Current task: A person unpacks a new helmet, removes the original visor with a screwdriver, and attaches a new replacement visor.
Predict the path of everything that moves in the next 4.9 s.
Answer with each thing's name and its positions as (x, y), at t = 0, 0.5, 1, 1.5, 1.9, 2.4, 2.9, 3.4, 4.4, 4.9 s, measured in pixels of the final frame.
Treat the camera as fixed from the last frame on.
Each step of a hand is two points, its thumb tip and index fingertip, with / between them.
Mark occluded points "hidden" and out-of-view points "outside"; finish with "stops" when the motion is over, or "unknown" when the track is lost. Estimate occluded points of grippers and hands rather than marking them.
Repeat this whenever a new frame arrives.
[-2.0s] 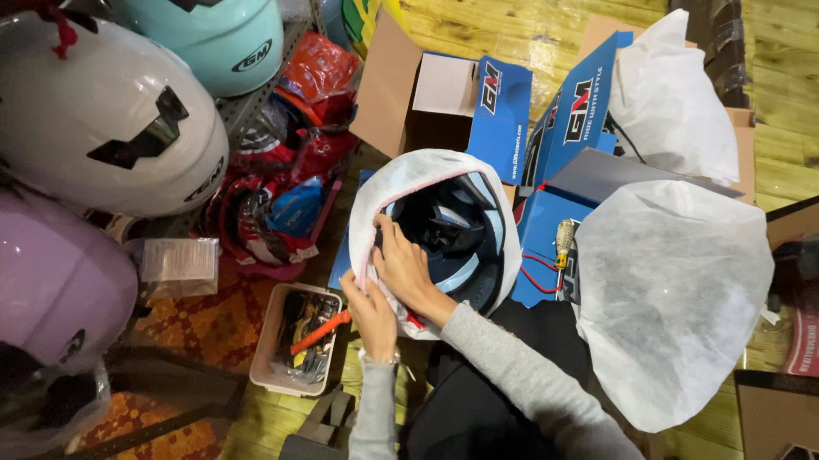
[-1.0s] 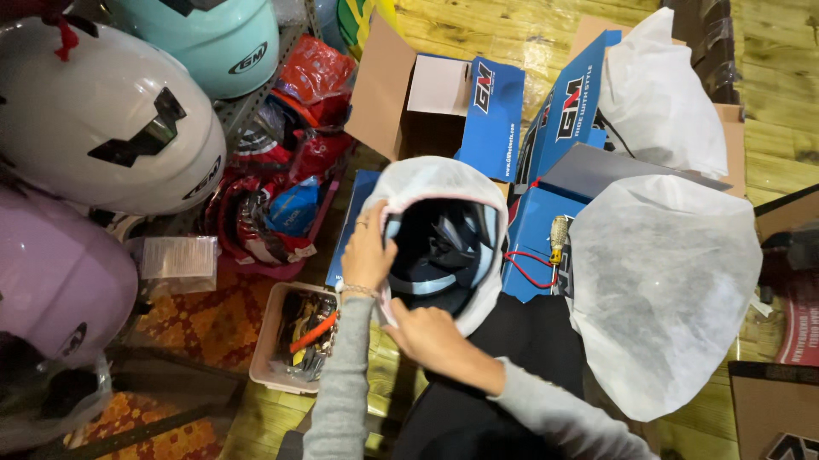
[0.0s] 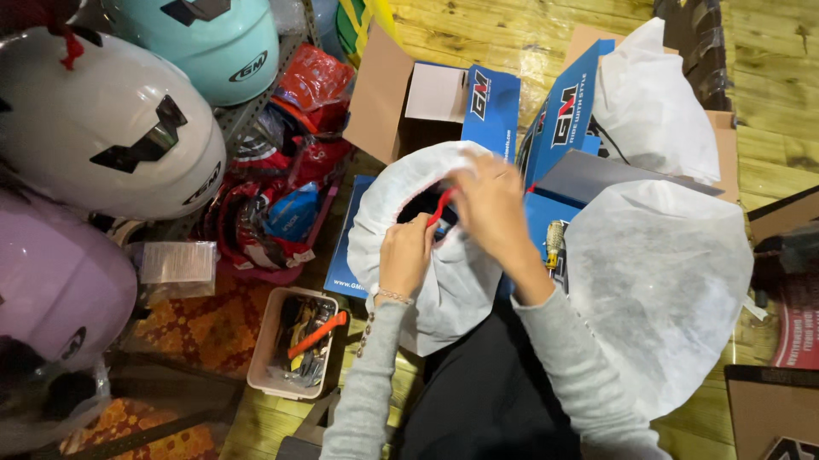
helmet with blue lining in white drawstring bag: (429, 245) (422, 251) (417, 253) (418, 255) (417, 258) (427, 258) (422, 256) (420, 257) (431, 252) (441, 242)
left hand: (437, 232)/(435, 233) (421, 241)/(417, 237) (404, 242)/(399, 238) (408, 246)/(404, 241) (413, 255)/(424, 247) (419, 254)/(418, 243) (415, 235)/(426, 229) (423, 236)/(418, 238) (413, 302)/(412, 265) (402, 225)/(391, 227)
right hand: (454, 199)/(452, 184) (459, 196)/(455, 190) (461, 209)/(452, 209) (417, 243)/(412, 234) (441, 219)/(436, 215) (426, 231)/(416, 221) (431, 242)/(427, 238) (432, 230)/(425, 219) (499, 230)/(491, 214) (462, 208)/(452, 182)

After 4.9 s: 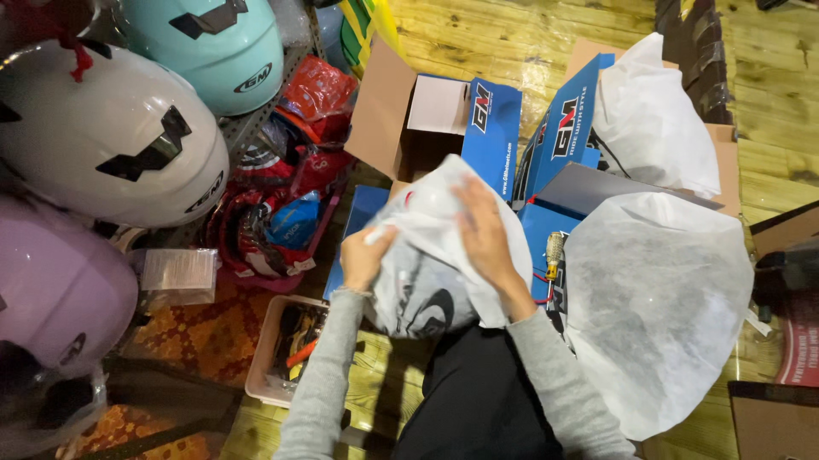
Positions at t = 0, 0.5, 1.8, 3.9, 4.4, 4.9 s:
helmet with blue lining in white drawstring bag: (442, 253) (429, 253) (427, 265) hidden hidden hidden
blue GM helmet box: (435, 134) (435, 134) (435, 134) (459, 139) (466, 133) (465, 143)
left hand: (403, 235)/(391, 237) (346, 226)/(351, 237) (443, 254)/(429, 228) unknown
right hand: (462, 219)/(452, 194) (421, 251)/(429, 219) (458, 187)/(445, 187) (506, 90)/(513, 58) (504, 68)/(516, 47) (504, 138)/(510, 103)

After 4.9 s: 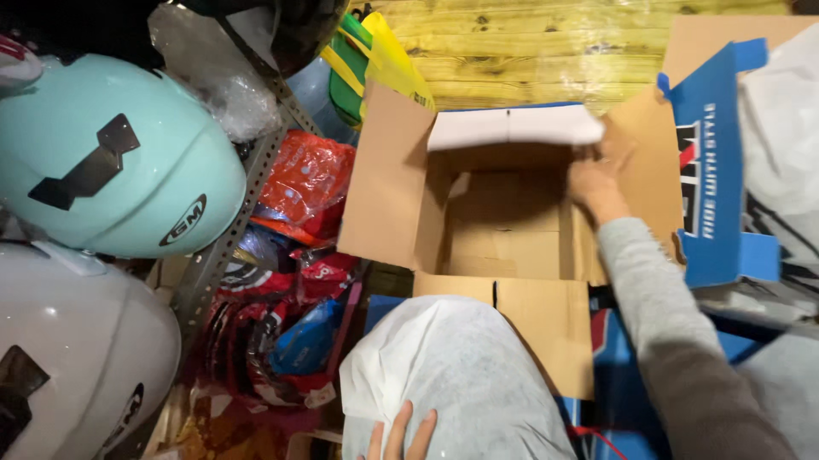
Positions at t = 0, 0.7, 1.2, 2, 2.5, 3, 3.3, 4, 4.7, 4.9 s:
helmet with blue lining in white drawstring bag: hidden (451, 433) (444, 426) (486, 213) (476, 216) (481, 218) (489, 218) (492, 220) stops
blue GM helmet box: (505, 211) (490, 245) (490, 245) (490, 245) (490, 245) (490, 245) (490, 245) (490, 245) (492, 234) (529, 254)
right hand: (565, 183)/(567, 132) (526, 341)/(523, 342) (562, 358)/(521, 356) (547, 174)/(567, 159) (513, 224)/(549, 192) (491, 290)/(519, 288) (545, 227)/(531, 228) (517, 275)/(538, 262) (513, 288)/(514, 287) (557, 326)/(558, 294)

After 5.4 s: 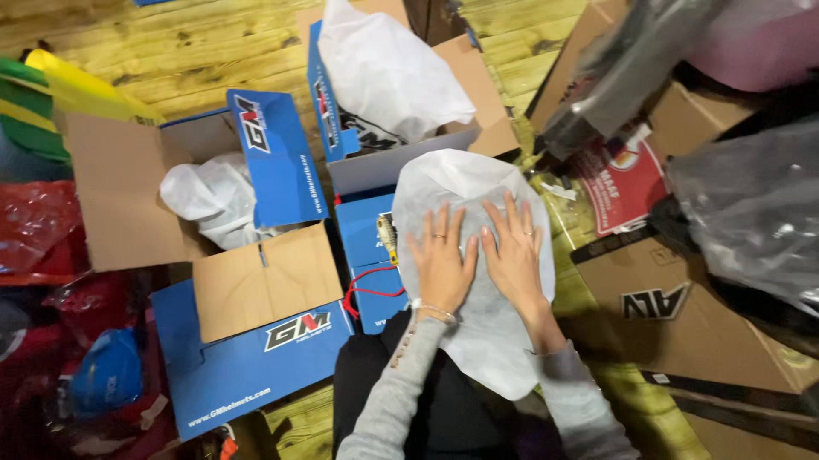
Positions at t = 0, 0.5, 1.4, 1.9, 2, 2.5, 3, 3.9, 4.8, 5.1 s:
helmet in white drawstring bag: (473, 262) (461, 261) (210, 210) (196, 209) (198, 204) (201, 214) (226, 206) (208, 176) (195, 143) (195, 143)
blue GM helmet box: (230, 198) (230, 198) (230, 198) (230, 198) (230, 198) (233, 207) (218, 211) (216, 201) (206, 198) (203, 192)
left hand: (480, 246)/(467, 216) (441, 233)/(407, 216) (105, 208)/(36, 178) (103, 179)/(77, 168) (96, 173)/(74, 163) (98, 185)/(86, 176) (132, 174)/(113, 165) (145, 180)/(118, 158) (163, 240)/(133, 237) (231, 223)/(171, 211)
right hand: (484, 237)/(486, 212) (537, 230)/(529, 223) (274, 145)/(287, 134) (210, 156)/(228, 145) (229, 154)/(241, 147) (269, 237)/(258, 189) (283, 162)/(282, 158) (206, 221)/(201, 160) (281, 176)/(275, 171) (301, 229)/(333, 199)

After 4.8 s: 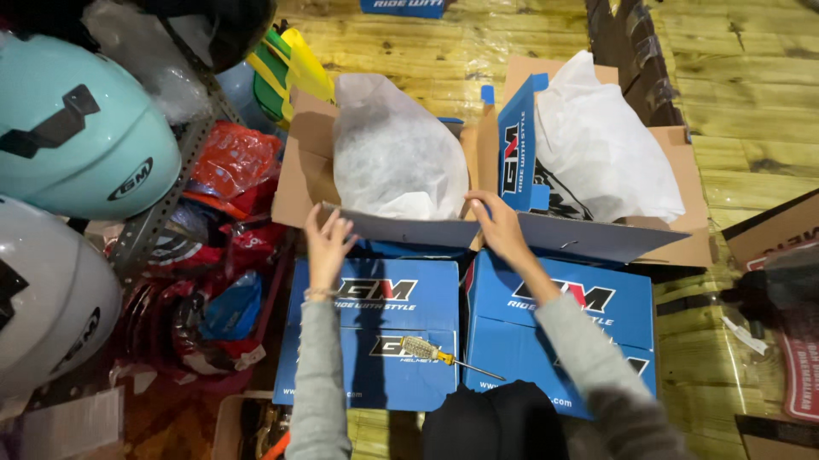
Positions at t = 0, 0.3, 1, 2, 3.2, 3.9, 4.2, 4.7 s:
helmet with dark visor in white drawstring bag: (601, 147) (601, 147) (601, 147) (601, 147) (609, 152) (605, 181) (607, 196) (596, 214)
blue GM helmet box: (390, 198) (389, 192) (394, 182) stops
blue GM helmet box: (591, 192) (591, 192) (591, 192) (611, 207) (587, 202) (632, 206) stops
left hand: (346, 221)/(320, 208) (399, 227)/(358, 198) (363, 198)/(312, 198) (565, 248)/(572, 211) (543, 284)/(506, 226) (614, 162)/(603, 133) (591, 222)/(608, 187) (555, 330)/(570, 316)
right hand: (469, 205)/(463, 198) (454, 257)/(493, 240) (431, 226)/(470, 200) (580, 304)/(586, 284) (595, 149)/(631, 116) (590, 219)/(588, 199) (594, 267)/(585, 252) (650, 168)/(669, 137)

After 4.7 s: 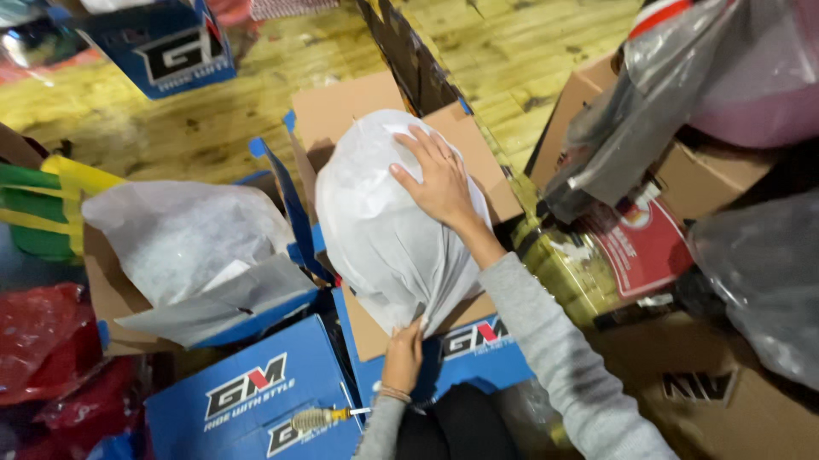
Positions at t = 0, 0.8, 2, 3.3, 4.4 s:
helmet with dark visor in white drawstring bag: (399, 220) (409, 306) (487, 323) (484, 329) (495, 303)
left hand: (422, 335)/(429, 316) (335, 324)/(332, 329) (429, 316)/(442, 274) (415, 406)/(428, 393) (414, 365)/(383, 348)
right hand: (395, 174)/(399, 141) (435, 372)/(473, 311) (466, 380)/(457, 368) (591, 324)/(587, 305) (474, 315)/(489, 294)

